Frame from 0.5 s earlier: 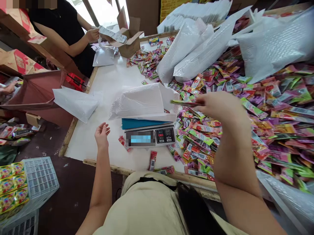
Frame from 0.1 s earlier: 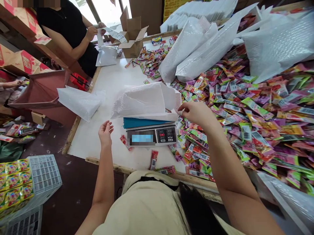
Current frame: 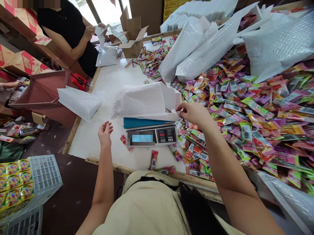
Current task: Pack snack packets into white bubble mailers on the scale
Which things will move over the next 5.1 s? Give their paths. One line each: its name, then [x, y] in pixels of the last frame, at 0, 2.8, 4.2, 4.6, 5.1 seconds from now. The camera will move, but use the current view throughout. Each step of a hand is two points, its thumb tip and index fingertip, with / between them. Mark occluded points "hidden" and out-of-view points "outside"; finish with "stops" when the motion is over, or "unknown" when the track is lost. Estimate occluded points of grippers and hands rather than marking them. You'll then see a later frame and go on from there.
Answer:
white bubble mailer: [146, 101] [123, 73] stops
white bubble mailer: [210, 49] [192, 63] [145, 101] [137, 109] [137, 109]
left hand: [109, 123]/[108, 122] [113, 104]/[111, 104] [121, 98]/[121, 100] [146, 127]/[137, 114] [278, 164]/[297, 146]
right hand: [181, 112]/[177, 112] [219, 44]/[230, 28] [163, 110]/[165, 110] outside unknown

